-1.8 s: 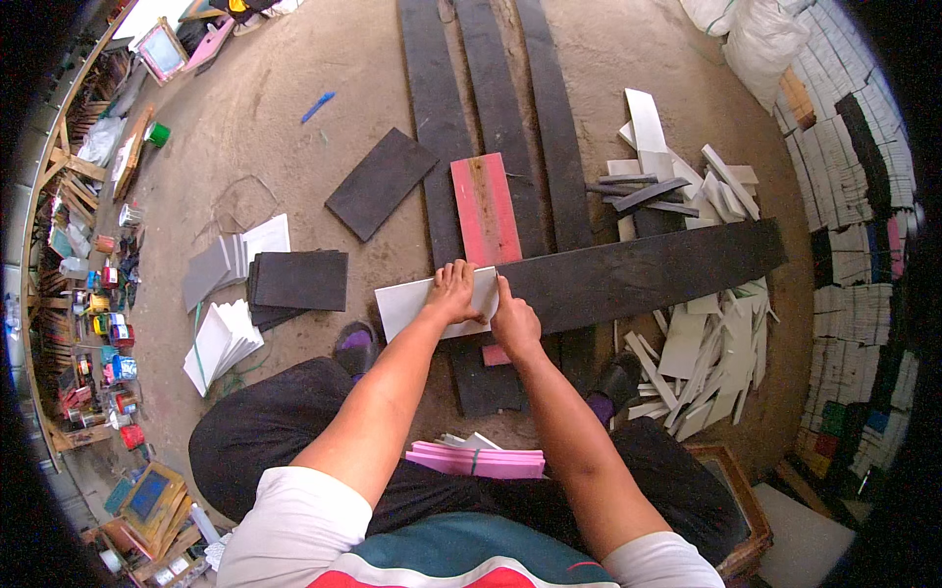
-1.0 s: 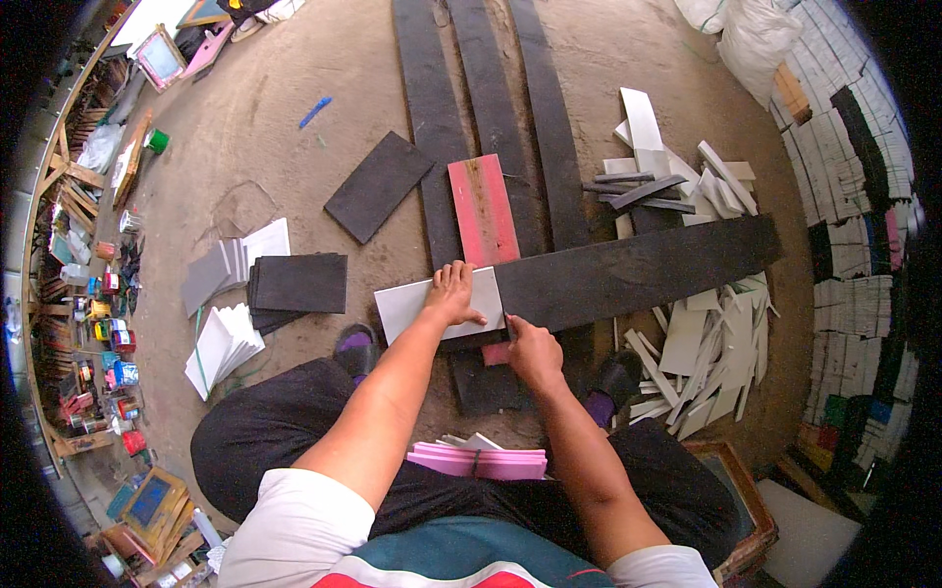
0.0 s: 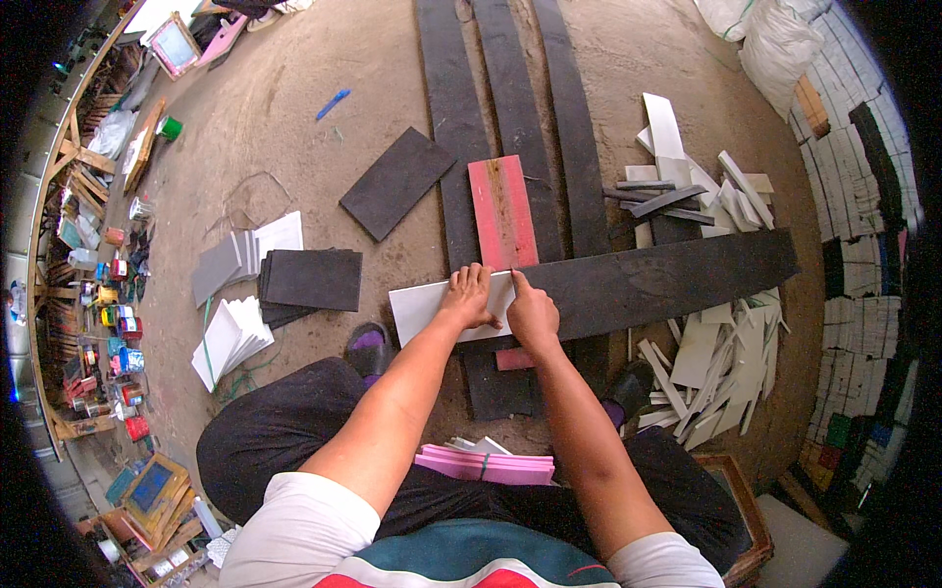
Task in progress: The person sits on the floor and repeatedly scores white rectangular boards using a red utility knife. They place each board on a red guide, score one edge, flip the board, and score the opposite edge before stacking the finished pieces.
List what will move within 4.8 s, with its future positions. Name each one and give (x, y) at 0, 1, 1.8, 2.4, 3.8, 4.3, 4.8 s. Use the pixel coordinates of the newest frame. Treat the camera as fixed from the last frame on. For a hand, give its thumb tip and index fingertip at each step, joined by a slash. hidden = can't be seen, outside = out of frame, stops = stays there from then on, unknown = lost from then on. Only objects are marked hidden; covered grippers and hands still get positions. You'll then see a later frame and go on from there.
white rectangular board: (447, 310) (452, 308) (453, 304) (478, 294) (512, 258) (507, 262) (487, 267)
red utility knife: (514, 276) (584, 328) (657, 279) (557, 284) (582, 295) (637, 292) (628, 291)
long black foam strip: (648, 284) (663, 301) (710, 245) (710, 243) (710, 243) (710, 243) (691, 247)
black foam rectangle: hidden (462, 340) (464, 338) (478, 333) (369, 165) (351, 152) (351, 152)
left hand: (495, 324)/(488, 269) (496, 321)/(488, 261) (452, 306)/(419, 285) (421, 282)/(425, 288) (369, 201)/(393, 208) (457, 252)/(465, 258) (432, 281)/(449, 277)
right hand: (518, 300)/(518, 274) (575, 338)/(590, 337) (644, 275)/(647, 277) (541, 301)/(547, 306) (560, 291)/(560, 297) (626, 278)/(618, 286) (609, 268)/(608, 279)

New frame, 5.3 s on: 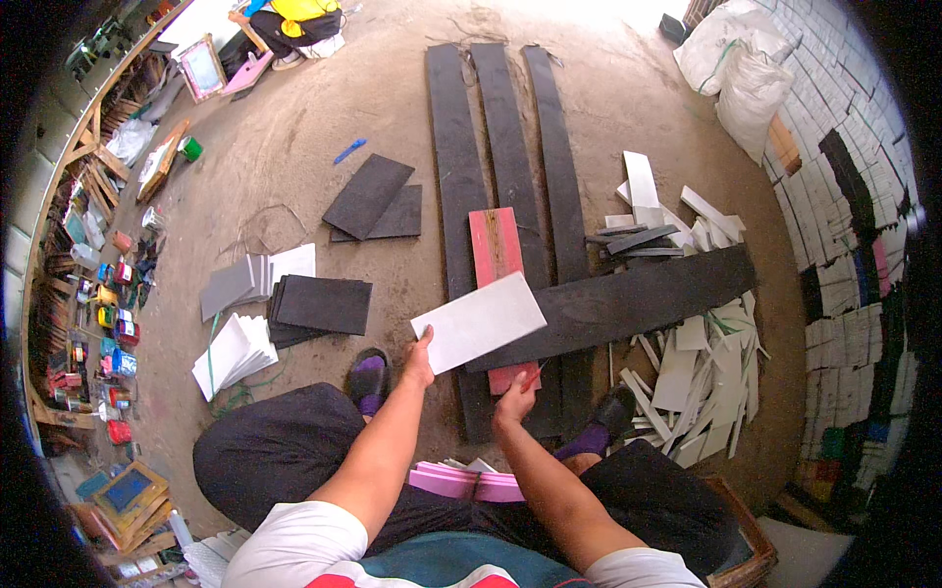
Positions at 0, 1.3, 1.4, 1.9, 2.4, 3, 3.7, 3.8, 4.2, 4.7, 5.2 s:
white rectangular board: (478, 322) (525, 333) (522, 333) (522, 332) (484, 335) (460, 339) stops
red utility knife: (530, 379) (585, 330) (582, 329) (590, 334) (586, 336) (525, 335) (525, 337) (524, 338) (517, 320) (514, 312) (510, 310)
long black foam strip: (618, 306) (616, 312) (613, 310) (615, 311) (590, 316) (575, 319) stops
left hand: (429, 326)/(438, 328) (479, 336)/(465, 329) (476, 336)/(463, 329) (477, 335)/(460, 334) (439, 334)/(417, 328) (411, 337)/(396, 331) (496, 349)/(500, 318) (496, 352)/(501, 318) (495, 354)/(502, 317) (492, 344)/(504, 317) (488, 342)/(499, 318)
right hand: (521, 369)/(520, 376) (571, 334)/(586, 332) (569, 333)/(585, 330) (567, 335)/(602, 341) (572, 341)/(590, 343) (517, 350)/(531, 338) (517, 354)/(533, 347) (517, 351)/(534, 344) (519, 338)/(525, 318) (517, 333)/(519, 305) (506, 328)/(514, 302)

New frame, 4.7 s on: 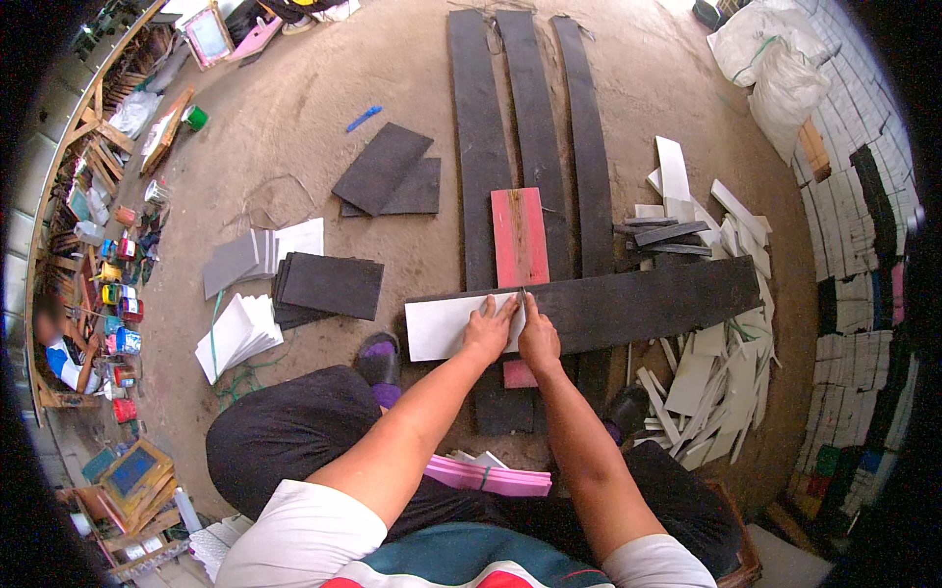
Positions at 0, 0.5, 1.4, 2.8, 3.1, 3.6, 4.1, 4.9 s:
red utility knife: (525, 298) (521, 297) (531, 364) (524, 297) (527, 320) (532, 365) (534, 306) (524, 299)
right hand: (528, 321)/(531, 291) (517, 315)/(526, 288) (530, 396)/(535, 364) (522, 318)/(529, 291) (520, 340)/(531, 320) (530, 395)/(537, 364) (538, 337)/(539, 304) (518, 315)/(527, 304)

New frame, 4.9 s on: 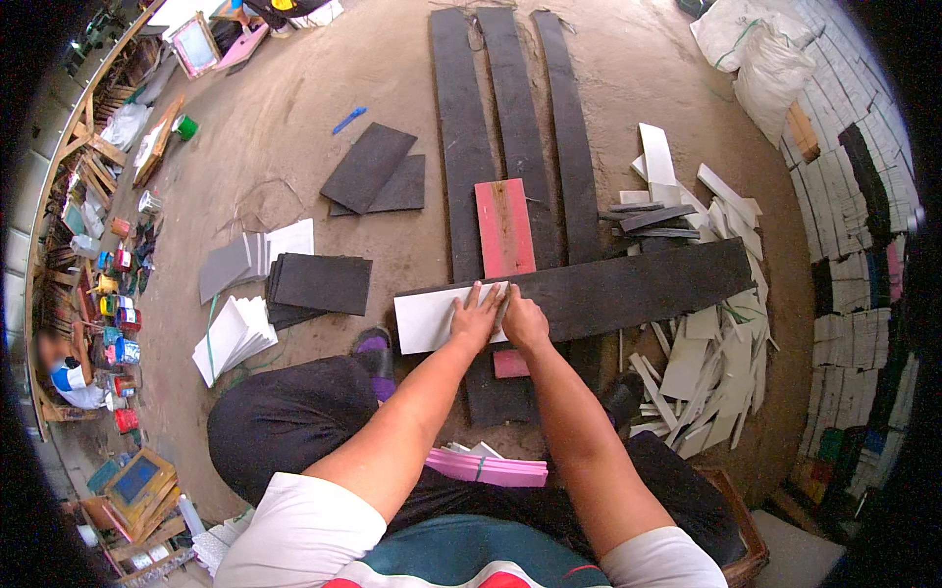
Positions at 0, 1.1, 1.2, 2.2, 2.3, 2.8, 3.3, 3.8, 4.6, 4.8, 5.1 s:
red utility knife: (512, 290) (523, 313) (520, 308) (513, 298) (515, 306) (520, 349) (530, 348) (516, 288) (513, 298) (519, 327) (524, 356)
left hand: (493, 324)/(501, 291) (496, 333)/(503, 296) (496, 334)/(504, 297) (490, 321)/(503, 293) (493, 325)/(504, 294) (494, 328)/(501, 289) (495, 327)/(492, 277) (491, 334)/(480, 277) stops
right hand: (507, 305)/(515, 294) (531, 349)/(529, 317) (530, 341)/(528, 309) (513, 318)/(515, 297) (516, 328)/(518, 304) (522, 375)/(526, 346) (538, 376)/(536, 348) (524, 320)/(523, 288) (514, 318)/(518, 297) (519, 356)/(523, 326) (526, 386)/(529, 354)

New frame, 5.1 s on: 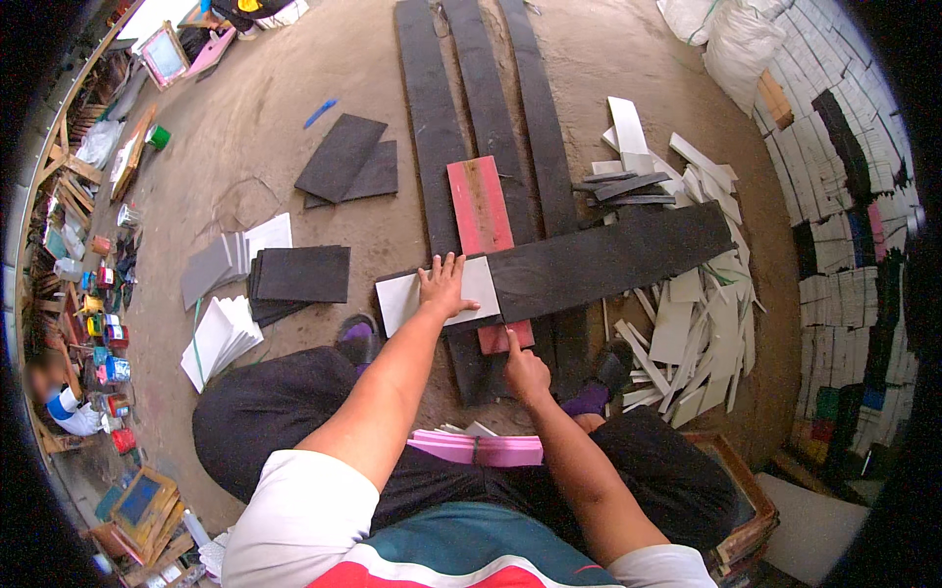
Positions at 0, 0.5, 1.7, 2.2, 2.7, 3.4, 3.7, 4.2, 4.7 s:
white rectangular board: (436, 295) (437, 309) (479, 271) (448, 217) (440, 219) (451, 259) (452, 254) (465, 276) (475, 278)
red utility knife: (509, 332) (532, 313) (542, 293) (511, 247) (501, 247) (602, 296) (574, 299) (557, 287) (545, 265)
long black foam strip: (562, 269) (562, 269) (562, 269) (562, 269) (562, 269) (623, 247) (606, 251) (565, 263) (540, 261)
black foam rectangle: hidden (412, 283) (429, 294) (386, 239) (346, 180) stops
left hand: (477, 309)/(460, 254) (477, 312)/(463, 273) (405, 281)/(400, 280) (377, 261)/(379, 258) (350, 216)/(354, 233) (412, 287)/(421, 284) (415, 287)/(424, 284) (429, 305)/(434, 300) (438, 307)/(429, 308)
right hand: (514, 362)/(513, 329) (517, 329)/(528, 326) (520, 300)/(524, 301) (488, 252)/(494, 252) (480, 251)/(484, 255) (583, 283)/(585, 295) (555, 285)/(555, 295) (535, 283)/(548, 285) (527, 276)/(533, 279)

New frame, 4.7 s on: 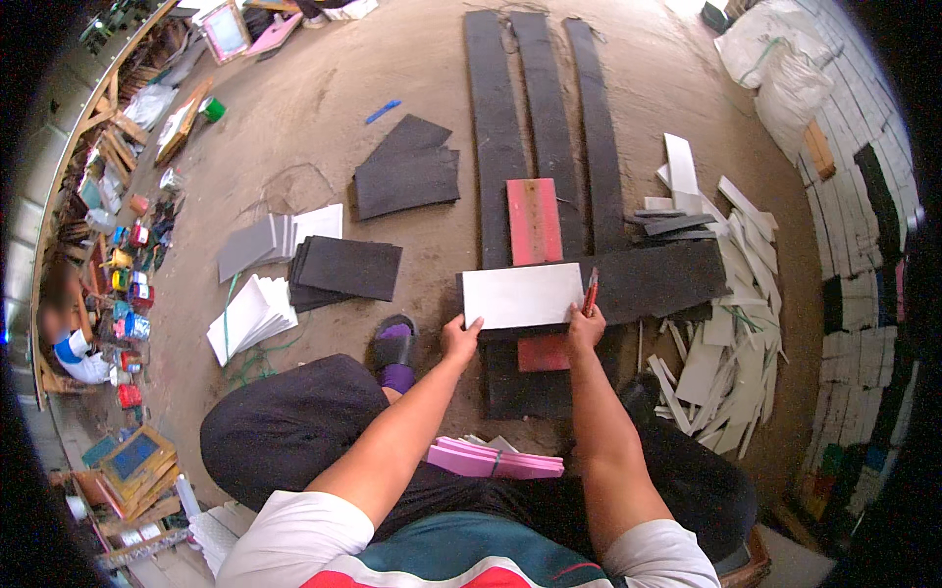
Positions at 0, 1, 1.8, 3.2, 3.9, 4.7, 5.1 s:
white rectangular board: (523, 295) (521, 299) (487, 305) stops
red utility knife: (592, 293) (579, 296) (546, 308) (548, 305) (563, 293) (548, 284) (549, 311)
long black foam strip: (596, 288) (601, 290) (579, 302) stops
left hand: (482, 319)/(473, 318) (481, 324)/(467, 320) (445, 324)/(427, 302) (504, 323)/(503, 290) (522, 328)/(531, 289) (521, 309)/(532, 285) (518, 323)/(528, 285)
right hand: (573, 301)/(578, 305) (571, 305)/(583, 293) (539, 318)/(547, 304) (544, 314)/(551, 298) (560, 313)/(568, 289) (547, 311)/(553, 279) (547, 334)/(551, 308)

